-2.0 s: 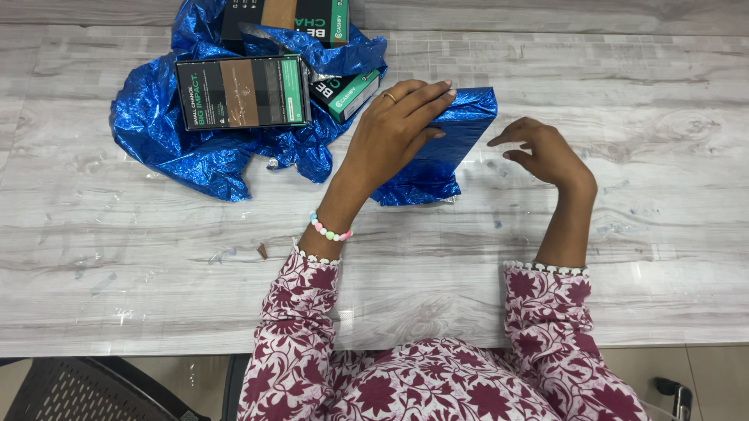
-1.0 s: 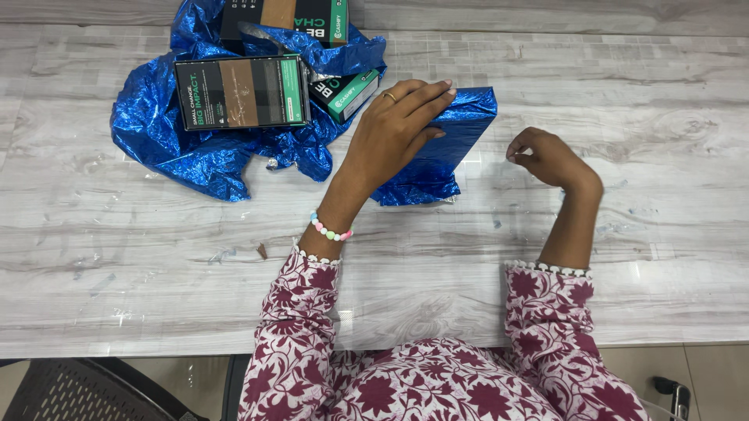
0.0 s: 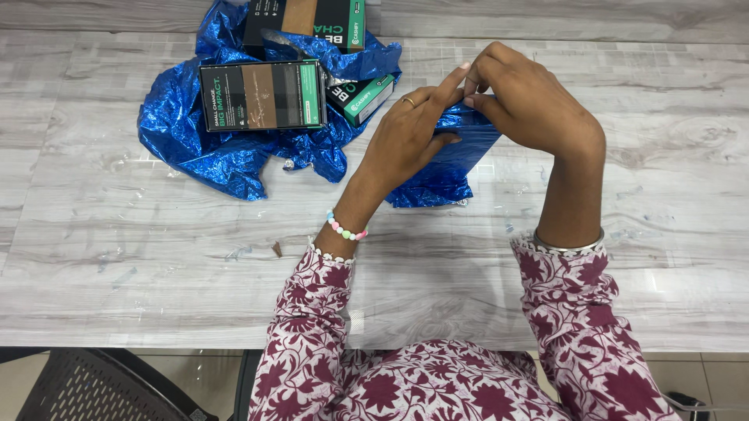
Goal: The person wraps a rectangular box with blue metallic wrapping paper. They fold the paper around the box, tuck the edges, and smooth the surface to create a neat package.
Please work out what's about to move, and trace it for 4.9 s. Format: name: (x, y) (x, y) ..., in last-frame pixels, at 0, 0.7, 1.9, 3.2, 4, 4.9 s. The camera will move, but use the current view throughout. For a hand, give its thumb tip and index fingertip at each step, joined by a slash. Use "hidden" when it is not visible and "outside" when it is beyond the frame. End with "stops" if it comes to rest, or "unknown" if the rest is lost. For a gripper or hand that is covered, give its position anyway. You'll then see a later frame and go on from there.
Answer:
box wrapped in blue metallic paper: (454, 154) (457, 150) (456, 144) (474, 143) (473, 132) (481, 131)
left hand: (459, 138)/(461, 65) (458, 140)/(463, 67) (451, 136)/(463, 94) (464, 141)/(487, 113) (469, 142)/(483, 113) (465, 144)/(477, 114)
right hand: (472, 98)/(475, 90) (466, 121)/(477, 88) (554, 166)/(546, 146) (528, 112)/(536, 105) (505, 109)/(517, 111) (513, 112)/(521, 91)

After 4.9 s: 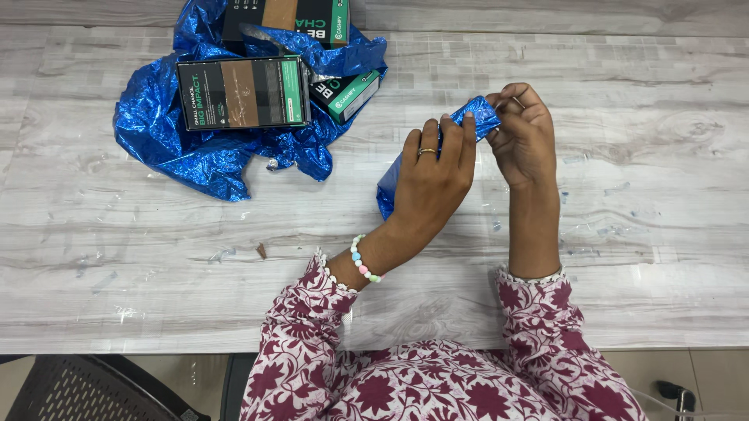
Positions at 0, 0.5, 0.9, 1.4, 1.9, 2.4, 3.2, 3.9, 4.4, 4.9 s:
box wrapped in blue metallic paper: (468, 131) (450, 128) (443, 135) (428, 123) (432, 93) (429, 89) (431, 91) (449, 84) (450, 84) (454, 87)
strip of clear tape: hidden hidden hidden (570, 117) (448, 85) (432, 79) (447, 114) (461, 101) (462, 108) (465, 109)
left hand: (452, 145)/(464, 114) (445, 162)/(448, 95) (431, 180)/(440, 101) (420, 145)/(405, 62) (450, 136)/(414, 62) (451, 129)/(438, 74) (450, 124)/(412, 79) (464, 138)/(439, 91) stops
right hand: (500, 111)/(508, 89) (585, 153)/(607, 142) (594, 154)/(601, 149) (581, 129)/(576, 117) (496, 115)/(463, 88) (502, 108)/(462, 86) (489, 101)/(476, 89) (479, 97)/(485, 89) (476, 106)/(480, 98) (487, 108)/(496, 96)

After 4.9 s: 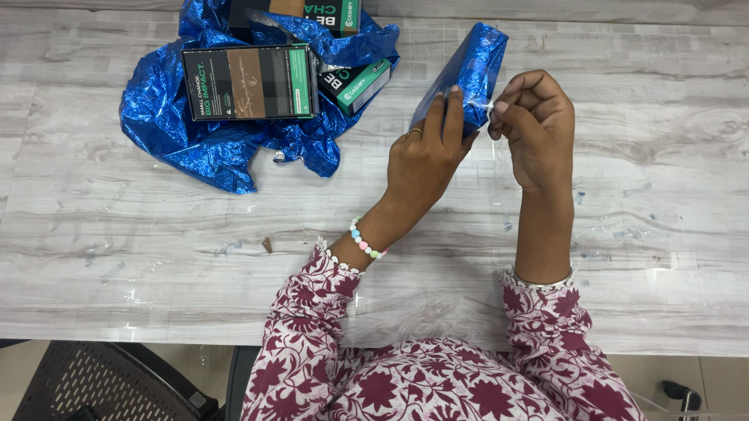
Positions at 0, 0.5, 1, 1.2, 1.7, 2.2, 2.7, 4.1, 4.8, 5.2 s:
box wrapped in blue metallic paper: (467, 82) (463, 88) (457, 94) (457, 99) (466, 130) (464, 136) (464, 135) (457, 123) (473, 137) (482, 149)
strip of clear tape: (477, 105) (462, 116) (441, 105) (441, 105) hidden hidden hidden hidden hidden hidden
left hand: (476, 133)/(451, 88) (464, 128)/(439, 82) (446, 131)/(425, 78) (447, 128)/(424, 83) (447, 143)/(456, 75) (460, 129)/(464, 96) (456, 133)/(457, 108) (438, 140)/(438, 79) (463, 148)/(468, 70) (470, 121)/(463, 121)
right hand: (500, 104)/(511, 93) (476, 110)/(500, 103) (450, 109)/(476, 110) (459, 110)/(483, 111) (508, 114)/(538, 63) (509, 126)/(524, 83) (506, 123)/(523, 81) (472, 153)/(478, 112) (483, 139)/(503, 93) (523, 113)/(539, 90)

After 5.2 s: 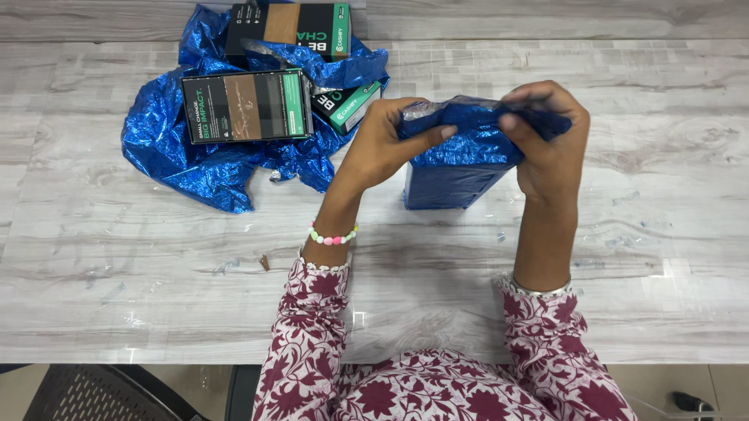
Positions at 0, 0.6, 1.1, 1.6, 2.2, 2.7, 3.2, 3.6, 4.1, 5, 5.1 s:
box wrapped in blue metallic paper: (465, 158) (463, 158) (474, 150) (476, 158) (477, 157) (481, 151) (472, 156) stops
left hand: (452, 132)/(445, 132) (453, 128)/(454, 124) (457, 175)/(451, 64) (456, 180)/(457, 69) (455, 182)/(463, 85) (469, 170)/(468, 94) (467, 147)/(465, 135) (470, 142)/(471, 124) (462, 145)/(463, 132) (468, 147)/(466, 128) (474, 148)/(467, 130)
right hand: (500, 123)/(514, 101) (490, 136)/(502, 121) (523, 103)/(527, 100) (575, 164)/(579, 131) (562, 129)/(577, 108) (501, 176)/(503, 121) (489, 145)/(497, 127) (492, 132)/(494, 127) (504, 128)/(517, 108) (490, 133)/(506, 120) (490, 128)/(513, 123)

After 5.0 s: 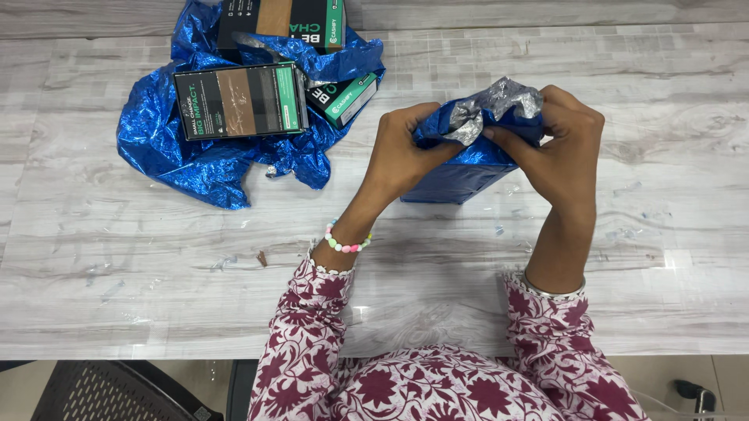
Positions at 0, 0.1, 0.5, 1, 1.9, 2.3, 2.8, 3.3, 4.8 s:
left hand: (466, 143)/(464, 124) (471, 145)/(465, 125) (457, 138)/(457, 109) (460, 140)/(459, 114) (466, 134)/(461, 112) (486, 150)/(448, 116) (479, 146)/(450, 131) (445, 112)/(429, 71) (437, 123)/(438, 111)
right hand: (488, 128)/(505, 115) (489, 124)/(511, 118) (513, 145)/(528, 102) (501, 146)/(504, 119) (505, 126)/(514, 114) (490, 119)/(503, 114) (492, 174)/(494, 138) (503, 109)/(499, 104) (509, 103)/(504, 95)

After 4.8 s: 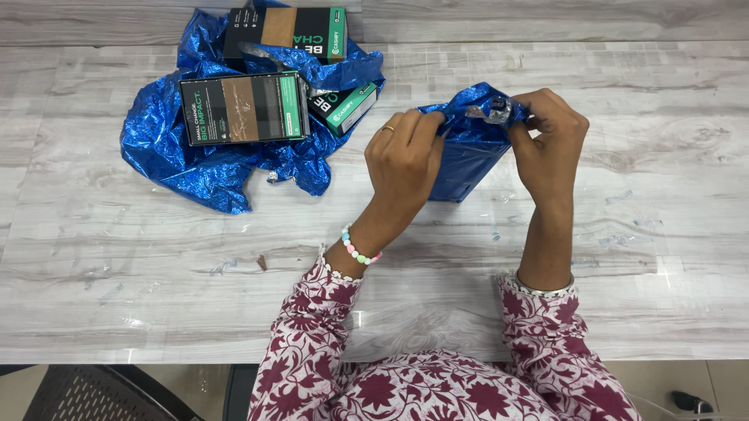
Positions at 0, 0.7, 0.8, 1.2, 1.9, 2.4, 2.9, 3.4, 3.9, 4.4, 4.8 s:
box wrapped in blue metallic paper: (467, 147) (458, 157) (461, 155) (459, 151) (453, 149) (446, 153) (447, 149) (452, 157) (453, 159) stops
left hand: (439, 129)/(440, 118) (438, 155)/(434, 77) (445, 157)/(449, 85) (455, 146)/(461, 129) (454, 141)/(460, 113) (442, 143)/(454, 116) (442, 141)/(452, 115) (446, 153)/(462, 128) (455, 166)/(456, 138) (450, 145)/(454, 132) (448, 147)/(457, 133)
right hand: (508, 111)/(504, 103) (502, 131)/(501, 121) (504, 132)/(504, 121) (493, 125)/(498, 118) (494, 128)/(515, 105) (483, 134)/(490, 126) (549, 131)/(507, 119) (484, 132)/(484, 123) (476, 137)/(473, 127) (500, 153)/(500, 114) (484, 146)/(478, 130)

